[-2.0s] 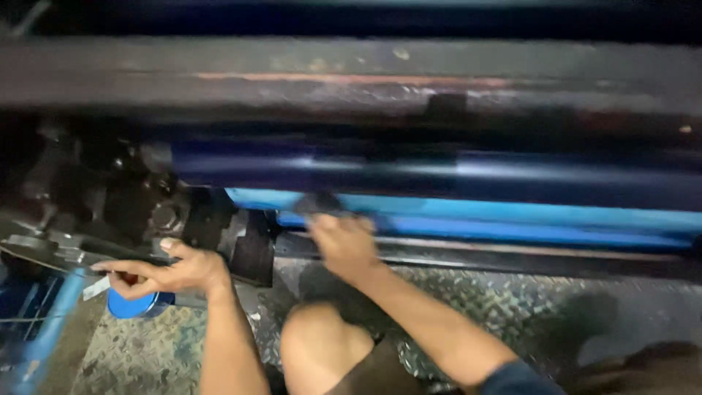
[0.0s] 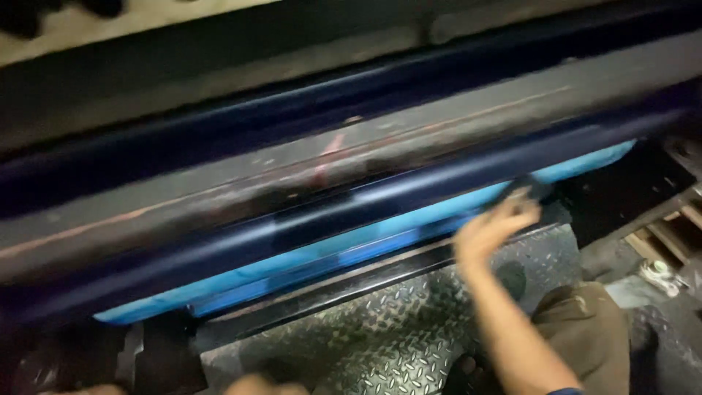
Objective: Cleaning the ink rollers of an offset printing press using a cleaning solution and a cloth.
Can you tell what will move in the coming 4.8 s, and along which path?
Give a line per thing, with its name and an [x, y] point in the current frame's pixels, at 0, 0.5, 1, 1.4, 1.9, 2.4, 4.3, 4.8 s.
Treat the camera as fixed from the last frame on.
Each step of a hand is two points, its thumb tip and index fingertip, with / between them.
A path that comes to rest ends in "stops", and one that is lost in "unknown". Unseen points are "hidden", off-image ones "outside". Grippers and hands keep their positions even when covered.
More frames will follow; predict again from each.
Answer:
dark cleaning cloth: [524, 190] [622, 145] [568, 161] [155, 307] [466, 207] [160, 304] [568, 162] [572, 176]
right hand: [494, 212]/[523, 199] [581, 173]/[612, 153] [533, 182]/[560, 164] [180, 325]/[146, 308] [471, 229]/[476, 234] [182, 342]/[156, 326] [530, 195]/[551, 180] [550, 188]/[572, 179]

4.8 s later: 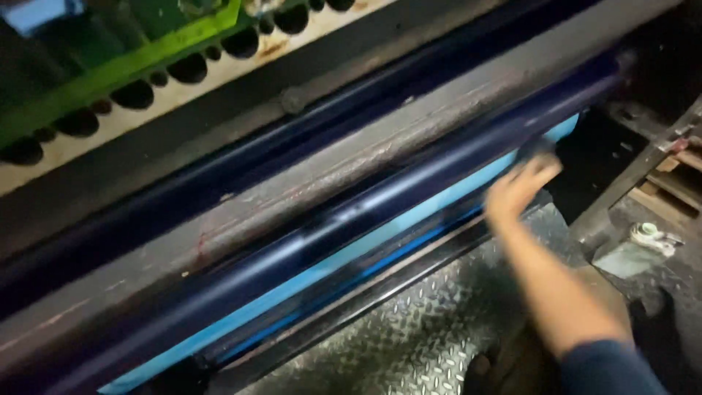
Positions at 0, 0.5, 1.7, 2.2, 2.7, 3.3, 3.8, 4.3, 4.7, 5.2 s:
dark cleaning cloth: [534, 151] [294, 286] [132, 379] [553, 150] [156, 372] [421, 223] [187, 355] [539, 157] [164, 364] [494, 172]
right hand: [518, 167]/[535, 154] [299, 310]/[297, 311] outside/[139, 386] [544, 159]/[558, 139] [195, 391]/[167, 379] [417, 242]/[411, 231] [220, 362]/[208, 356] [519, 176]/[547, 168] [191, 378]/[176, 374] [478, 198]/[490, 184]

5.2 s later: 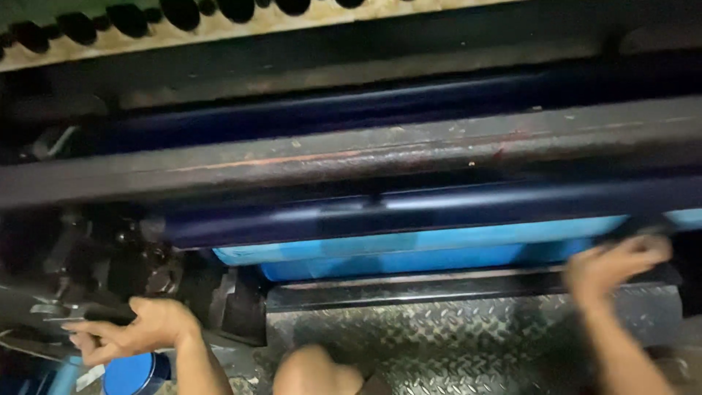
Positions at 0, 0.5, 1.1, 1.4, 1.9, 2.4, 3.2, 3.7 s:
dark cleaning cloth: [643, 230] [265, 261] outside [572, 241] [246, 252] outside [427, 247] [578, 242]
right hand: [606, 249]/[632, 239] [281, 285]/[274, 274] outside [542, 256]/[583, 245] [271, 275]/[257, 263] outside [461, 261]/[461, 266] [567, 256]/[580, 253]

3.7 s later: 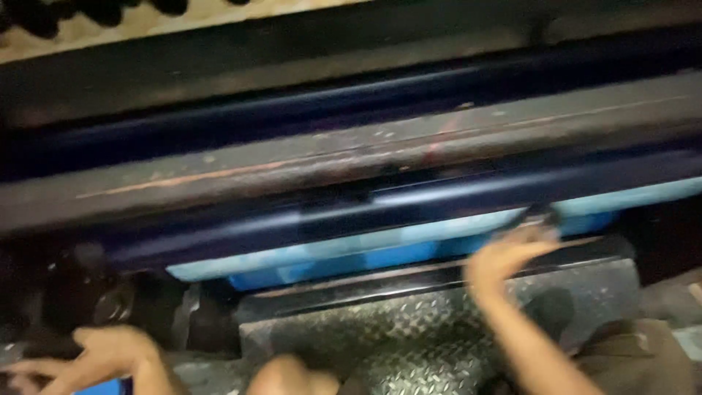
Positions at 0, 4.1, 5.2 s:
dark cleaning cloth: [534, 219] [298, 248] [182, 278]
left hand: [85, 341]/[7, 371] [91, 327]/[16, 351] [80, 347]/outside
right hand: [525, 234]/[537, 230] [289, 278]/[291, 273] [204, 305]/[184, 285]

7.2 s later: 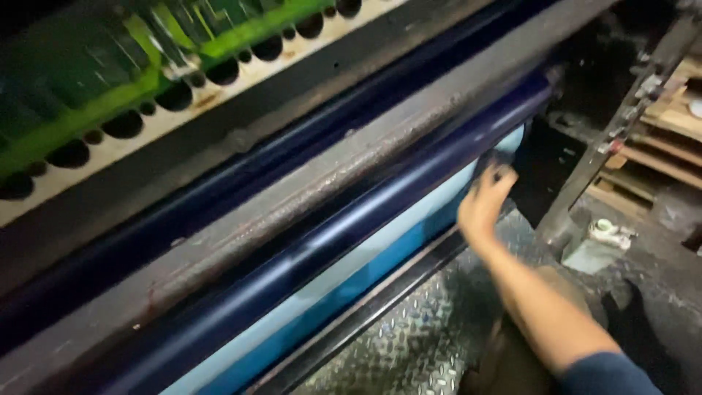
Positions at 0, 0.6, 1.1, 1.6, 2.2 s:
dark cleaning cloth: [493, 165] [509, 144] [245, 365] [321, 306] outside
right hand: [479, 183]/[489, 165] [498, 174]/[504, 158] [254, 387]/[249, 388] [318, 330]/[340, 329] outside

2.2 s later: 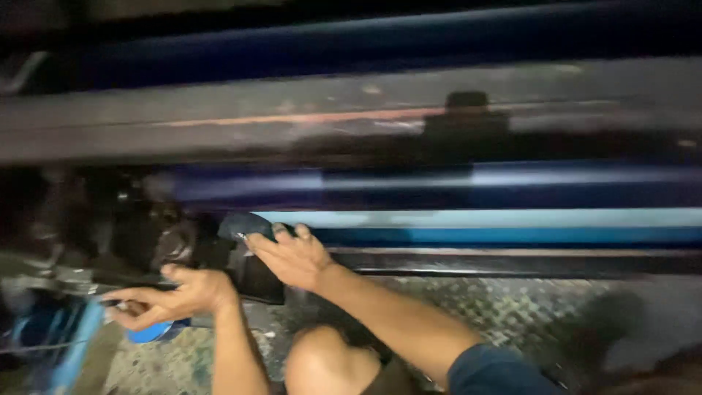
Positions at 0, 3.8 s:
dark cleaning cloth: [246, 227] outside
left hand: [167, 272]/[108, 296] [568, 368]/[595, 345]
right hand: [275, 252]/[262, 239] outside

